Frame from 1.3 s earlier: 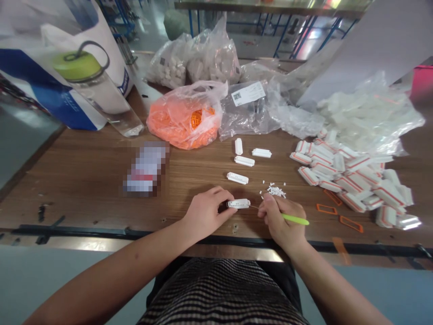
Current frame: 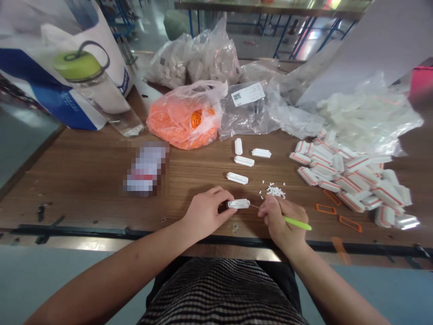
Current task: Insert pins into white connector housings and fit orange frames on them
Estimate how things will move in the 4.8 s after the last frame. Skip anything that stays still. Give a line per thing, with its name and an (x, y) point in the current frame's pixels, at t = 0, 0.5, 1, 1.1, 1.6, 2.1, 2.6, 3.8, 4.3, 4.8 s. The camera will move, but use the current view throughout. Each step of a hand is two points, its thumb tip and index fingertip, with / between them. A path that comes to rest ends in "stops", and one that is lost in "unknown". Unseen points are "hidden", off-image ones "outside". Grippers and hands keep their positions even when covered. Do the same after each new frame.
green-handled pick tool: (288, 219) (285, 218) (283, 218) (283, 218) (282, 220) (279, 219) stops

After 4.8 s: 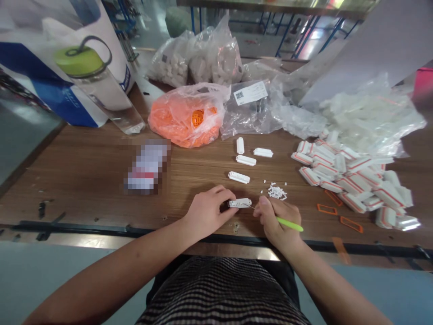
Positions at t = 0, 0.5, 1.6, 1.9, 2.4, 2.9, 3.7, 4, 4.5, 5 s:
white connector housing: (240, 203) (239, 203) (239, 202) (251, 196) (251, 191) (253, 192) (253, 193) (253, 193) (250, 190) (249, 188)
green-handled pick tool: (280, 220) (285, 220) (315, 201) (309, 207) (309, 207) (309, 207) hidden hidden hidden hidden
orange rectangular frame: (350, 225) (350, 225) hidden hidden (349, 220) (351, 211) (266, 195) (263, 194) (258, 190) (258, 186)
left hand: (235, 207)/(235, 204) (235, 207)/(234, 204) (240, 209)/(243, 200) (252, 201)/(255, 192) (256, 191)/(256, 184) (256, 192)/(257, 185) (260, 202)/(256, 188) (260, 202)/(256, 188) (259, 200)/(254, 185) (258, 198)/(252, 184)
right hand: (262, 198)/(256, 217) (267, 197)/(260, 216) (295, 192)/(296, 198) (306, 203)/(291, 193) (355, 214)/(346, 213) (354, 215)/(357, 221) (269, 198)/(270, 204) (266, 197)/(266, 203) (262, 196)/(257, 197) (259, 195)/(257, 200)

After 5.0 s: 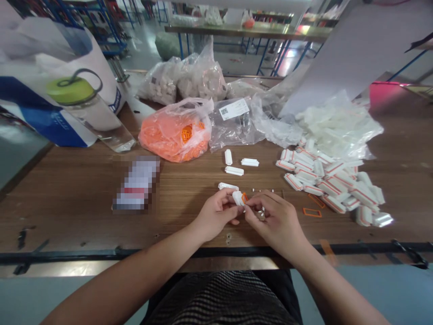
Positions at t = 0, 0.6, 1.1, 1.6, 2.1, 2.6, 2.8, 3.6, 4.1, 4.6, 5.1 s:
left hand: (247, 209)/(242, 194) (248, 210)/(242, 193) (248, 210)/(242, 195) (246, 211)/(242, 196) (246, 211)/(242, 194) (247, 209)/(242, 196) (246, 207)/(242, 195) (244, 202)/(240, 192) stops
right hand: (248, 205)/(246, 210) (246, 201)/(246, 204) (244, 200)/(242, 200) (247, 198)/(243, 199) (246, 198)/(243, 200) (245, 200)/(239, 197) (244, 200)/(237, 196) (246, 205)/(238, 200) (247, 205)/(243, 206) stops

